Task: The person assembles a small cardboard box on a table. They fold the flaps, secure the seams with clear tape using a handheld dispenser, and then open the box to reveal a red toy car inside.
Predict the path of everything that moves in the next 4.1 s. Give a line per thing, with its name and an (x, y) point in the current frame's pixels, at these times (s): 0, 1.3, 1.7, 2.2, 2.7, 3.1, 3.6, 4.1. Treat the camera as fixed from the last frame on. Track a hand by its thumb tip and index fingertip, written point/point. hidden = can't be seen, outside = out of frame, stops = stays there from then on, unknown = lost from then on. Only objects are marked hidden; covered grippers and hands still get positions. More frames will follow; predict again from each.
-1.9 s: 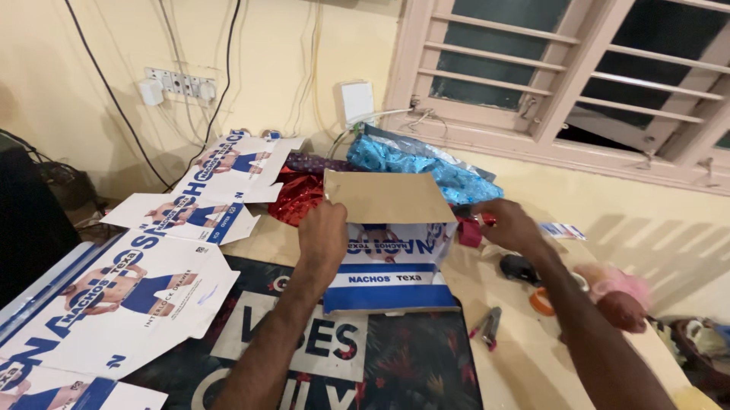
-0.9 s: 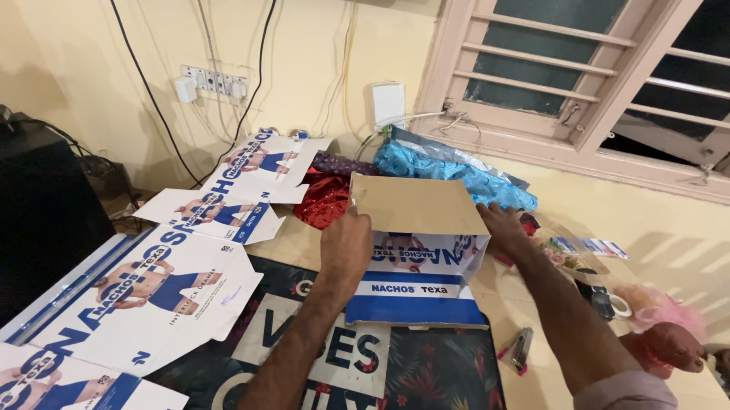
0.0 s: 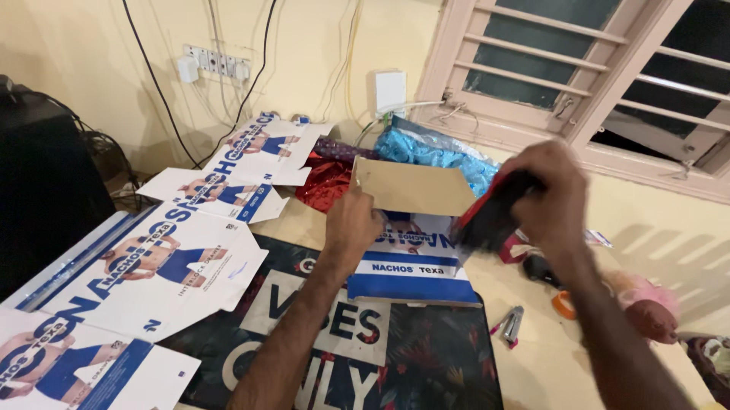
blue and white cardboard box with brown flap: (411, 230) (414, 233) (417, 233) (421, 236) (421, 257) (426, 263) (421, 259) (417, 256)
red toy car: (493, 214) (402, 219) (408, 218) (436, 258) stops
left hand: (373, 211)/(367, 212) (377, 210)/(375, 205) (375, 209)/(374, 202) (373, 214)/(372, 201) (370, 207)/(359, 195) (377, 192)/(351, 167) (373, 200)/(347, 202) (371, 228)/(351, 211)
right hand: (520, 203)/(504, 177) (403, 226)/(409, 206) (422, 221)/(427, 205) (451, 244)/(447, 226) (496, 237)/(505, 220) (512, 234)/(523, 222) (508, 235)/(514, 223) (504, 247)/(506, 236)

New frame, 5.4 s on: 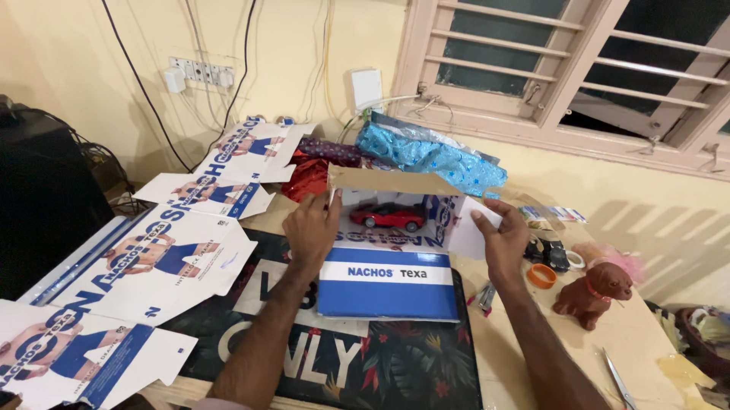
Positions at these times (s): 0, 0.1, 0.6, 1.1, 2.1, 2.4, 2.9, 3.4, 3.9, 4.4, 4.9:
small crimson gift box: (483, 226) (483, 226) (483, 226) (483, 226) (483, 226) (483, 226) (483, 226) (476, 229) (432, 187) (433, 235) (423, 223)
right hand: (475, 214)/(486, 201) (475, 221)/(486, 205) (412, 237)/(415, 230) (386, 242)/(407, 211) (380, 236)/(379, 210) (395, 250)/(394, 223) (498, 200)/(499, 193) (471, 233)/(481, 215) (435, 204)/(439, 177) (430, 245)/(433, 224) (433, 235)/(431, 227)

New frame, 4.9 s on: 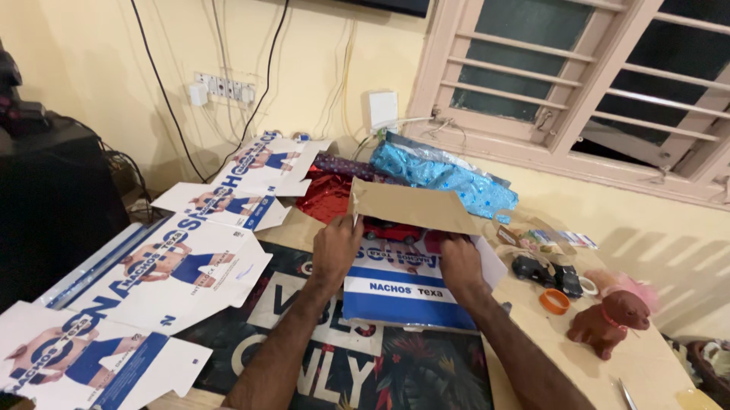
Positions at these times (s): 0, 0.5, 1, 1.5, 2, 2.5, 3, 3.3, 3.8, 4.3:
right hand: (446, 253)/(444, 245) (437, 259)/(428, 243) (434, 252)/(436, 238) (431, 256)/(429, 238) (419, 248)/(428, 230) (416, 260)/(421, 234) (416, 244)/(428, 239) (417, 247)/(430, 243) (432, 249)/(435, 245) (432, 252)/(433, 245)

